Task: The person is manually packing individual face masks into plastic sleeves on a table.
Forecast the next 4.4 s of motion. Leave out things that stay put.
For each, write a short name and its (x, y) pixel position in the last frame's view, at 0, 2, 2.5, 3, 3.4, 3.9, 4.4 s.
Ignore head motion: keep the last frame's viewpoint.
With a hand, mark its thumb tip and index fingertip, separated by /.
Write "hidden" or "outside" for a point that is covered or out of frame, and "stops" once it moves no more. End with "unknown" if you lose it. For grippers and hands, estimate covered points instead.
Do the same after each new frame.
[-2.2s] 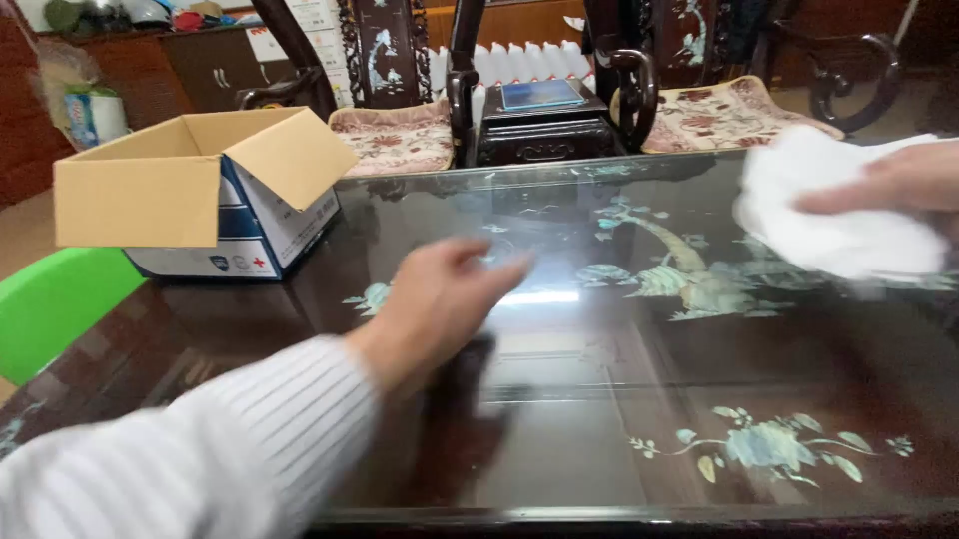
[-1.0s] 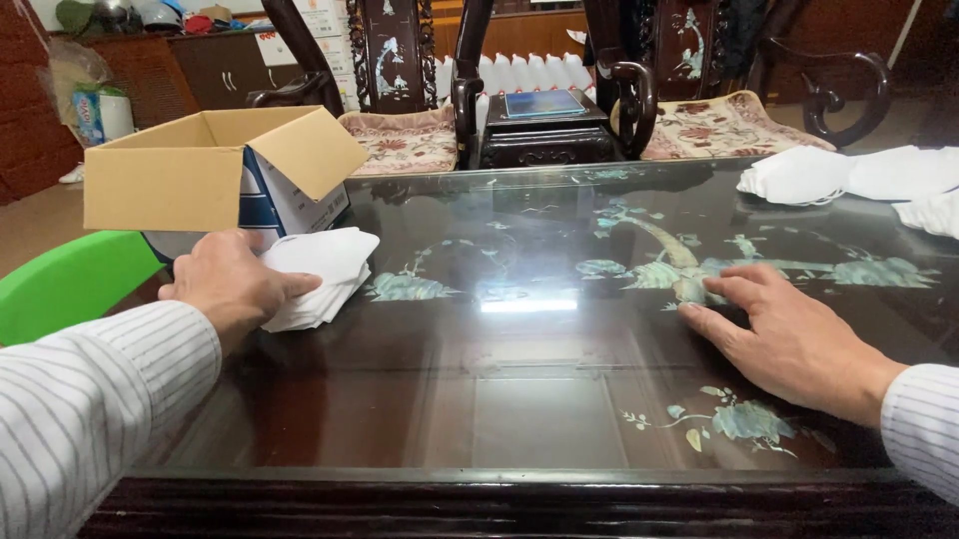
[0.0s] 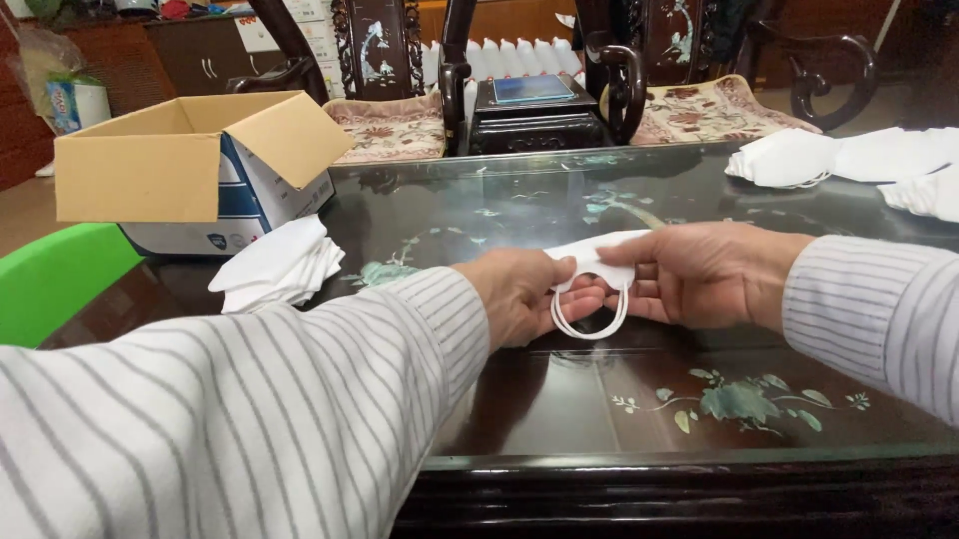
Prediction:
blue and white plastic sleeve: hidden hidden hidden (913, 270) (736, 270) (651, 271) (637, 299)
white folded face mask: (595, 258) (579, 275) (583, 276) (585, 278) (588, 277) (618, 287) (606, 306)
left hand: (572, 262)/(577, 279) (564, 254)/(559, 264) (567, 257)/(557, 269) (568, 265)/(565, 269) (567, 271)/(570, 266) (605, 279)/(613, 271) (577, 268)/(604, 272)

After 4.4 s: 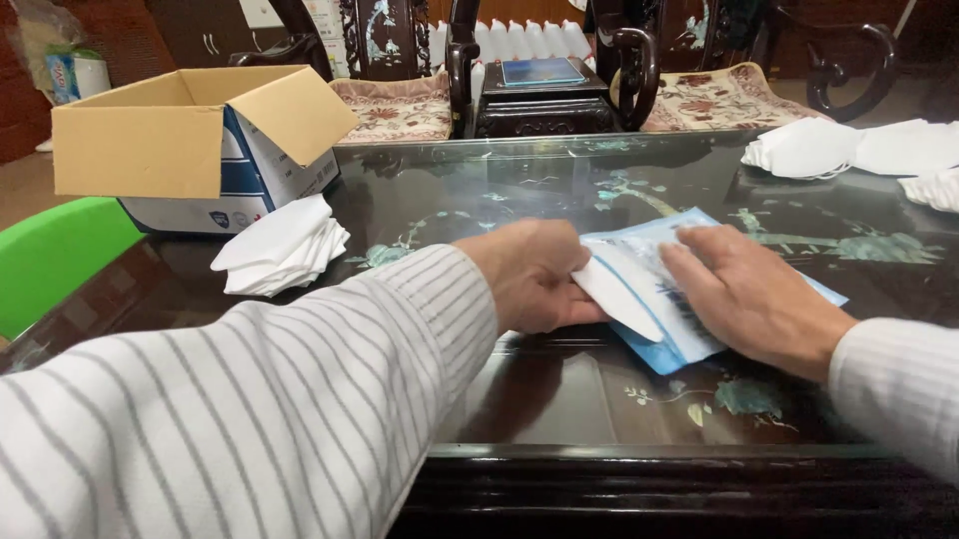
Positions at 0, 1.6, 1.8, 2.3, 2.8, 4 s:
blue and white plastic sleeve: (689, 287) (728, 285) (786, 270) (867, 253) (875, 238) (875, 238)
white folded face mask: hidden hidden hidden hidden (286, 236) (586, 233)
left hand: (589, 256)/(616, 260) (539, 256)/(558, 272) (541, 263)/(549, 265) (276, 234)/(239, 238) (285, 263)/(229, 265) (562, 216)/(546, 239)
right hand: (660, 248)/(662, 259) (651, 282)/(649, 249) (724, 271)/(724, 247) (830, 247)/(831, 231) (828, 248)/(832, 230) (611, 247)/(608, 260)

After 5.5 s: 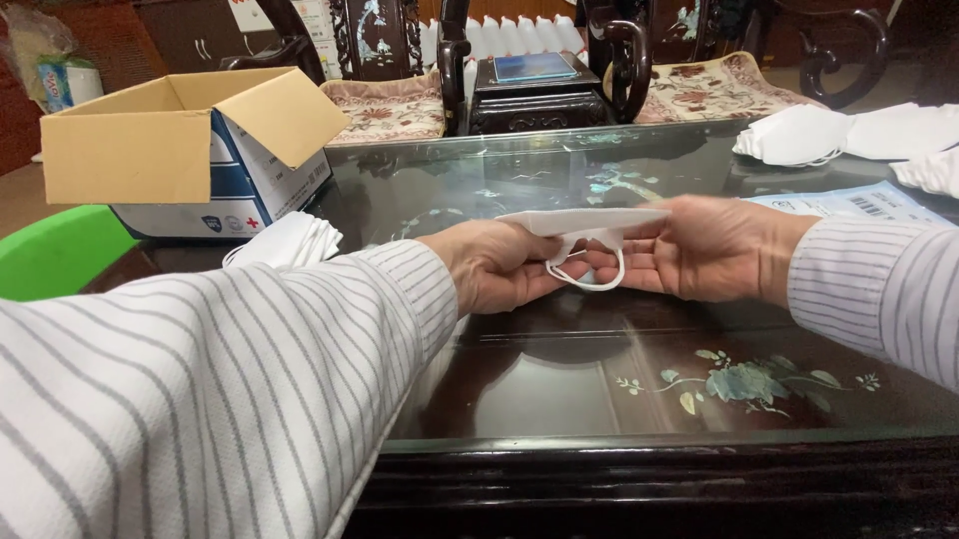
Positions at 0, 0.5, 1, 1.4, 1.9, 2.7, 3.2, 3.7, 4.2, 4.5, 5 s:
blue and white plastic sleeve: (847, 208) (847, 208) (826, 232) (713, 231) (671, 260) (686, 257) (674, 258) (691, 255) (695, 242) (817, 235) (829, 216)
white folded face mask: (584, 225) (572, 243) (583, 244) (632, 239) (607, 271) hidden hidden hidden hidden hidden hidden
left hand: (558, 241)/(564, 236) (565, 226)/(560, 229) (569, 245)/(569, 238) (612, 237)/(618, 220) (599, 271)/(598, 262) (572, 303)/(599, 303) (606, 312)/(618, 312) (629, 316)/(623, 296) (516, 268)/(502, 262) (522, 260)/(529, 268) (283, 263)/(227, 281)
right hand: (606, 220)/(586, 241) (607, 227)/(617, 228) (781, 243)/(810, 234) (692, 220)/(702, 244) (633, 217)/(645, 256) (678, 227)/(678, 201) (677, 233)/(669, 208) (673, 238)/(658, 223) (667, 259)/(664, 232) (794, 252)/(787, 240) (807, 232)/(815, 215)

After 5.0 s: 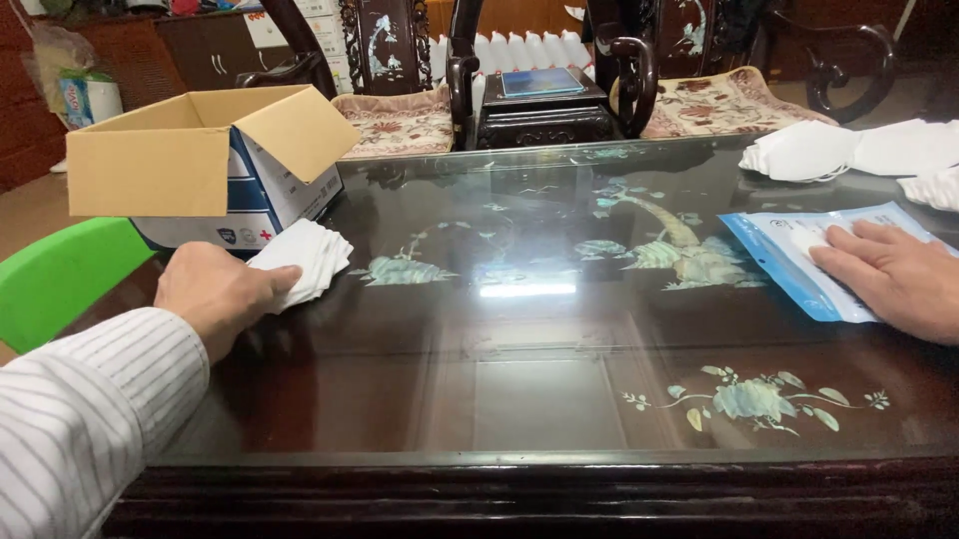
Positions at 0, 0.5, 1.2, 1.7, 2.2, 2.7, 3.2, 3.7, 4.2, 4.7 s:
blue and white plastic sleeve: (832, 260) (832, 260) (832, 260) (832, 260) (832, 260) (832, 260) (810, 259) (723, 262) (659, 290) (681, 283)
white folded face mask: hidden (288, 248) (583, 229) (579, 232) (598, 251) (596, 259) (596, 265) (633, 254) (597, 277) hidden
left hand: (297, 276)/(242, 293) (303, 277)/(247, 253) (562, 215)/(563, 231) (573, 253)/(563, 267) (572, 261)/(583, 254) (573, 219)/(571, 241) (569, 251)/(561, 254) (604, 243)/(610, 242) (572, 258)/(593, 251) (568, 295)/(598, 308)
right hand: (816, 249)/(823, 232) (810, 253)/(826, 235) (606, 242)/(607, 248) (601, 255)/(597, 265) (614, 239)/(598, 257) (605, 248)/(613, 247) (764, 246)/(804, 233) (715, 237)/(725, 258) (650, 226)/(654, 244) (683, 240)/(680, 217)

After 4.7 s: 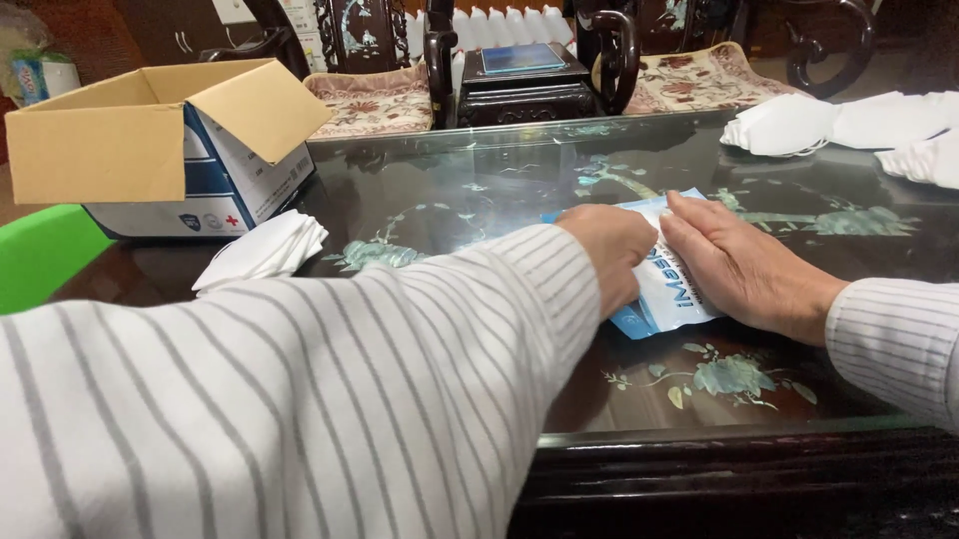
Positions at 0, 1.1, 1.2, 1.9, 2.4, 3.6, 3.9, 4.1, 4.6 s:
blue and white plastic sleeve: (662, 264) (673, 271) (660, 265) (818, 211) stops
white folded face mask: hidden hidden hidden hidden (258, 238) (562, 228) (551, 199) (569, 222) (552, 244)
left hand: (550, 277)/(581, 290) (561, 240)/(572, 238) (514, 249)/(506, 246) (369, 215)/(359, 209) (264, 278)/(201, 280) (541, 232)/(543, 250) (538, 245)/(545, 252) (536, 243)/(546, 249) (535, 209)/(530, 228)
right hand: (665, 218)/(662, 195) (637, 250)/(632, 228) (641, 251)/(641, 218) (804, 215)/(815, 196) (804, 215)/(817, 196) (574, 240)/(570, 248) (576, 239)/(565, 244) (589, 222)/(569, 237) (580, 229)/(589, 227)

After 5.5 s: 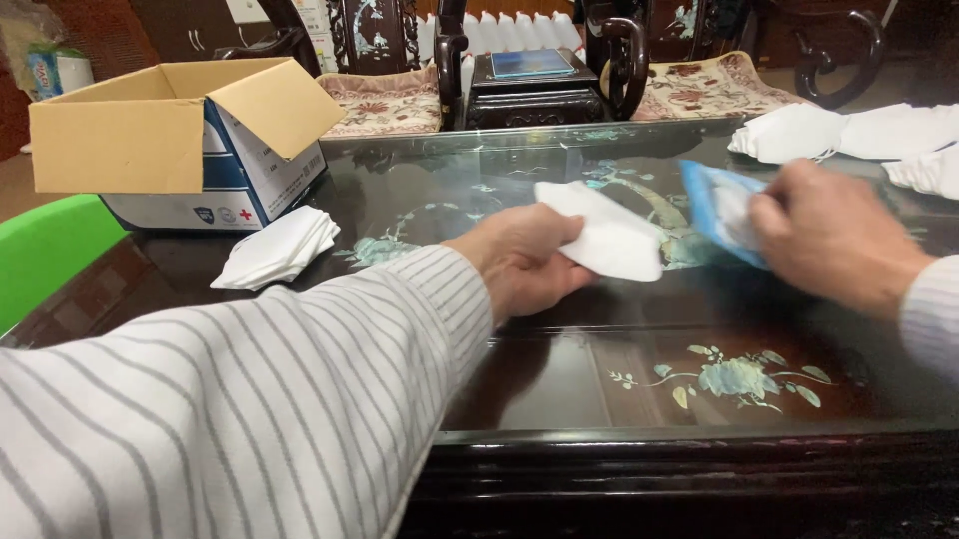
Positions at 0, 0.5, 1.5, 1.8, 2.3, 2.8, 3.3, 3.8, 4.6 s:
blue and white plastic sleeve: (742, 217) (695, 241) (684, 252) (684, 255) (697, 255) (771, 241) (825, 226) stops
white folded face mask: hidden hidden hidden hidden hidden hidden hidden (278, 230) (572, 213)
left hand: (580, 223)/(588, 211) (585, 221)/(571, 236) (617, 313)/(615, 316) (611, 312)/(619, 298) (616, 254)/(620, 258) (517, 252)/(537, 255) (346, 229)/(336, 219) (290, 270)/(232, 270) (545, 186)/(543, 215)
right hand: (756, 202)/(762, 238) (617, 233)/(622, 248) (675, 228)/(677, 195) (674, 233)/(667, 203) (657, 239)/(651, 219) (737, 238)/(753, 220) (797, 229)/(810, 208) (794, 233)/(811, 209) (583, 221)/(583, 236)

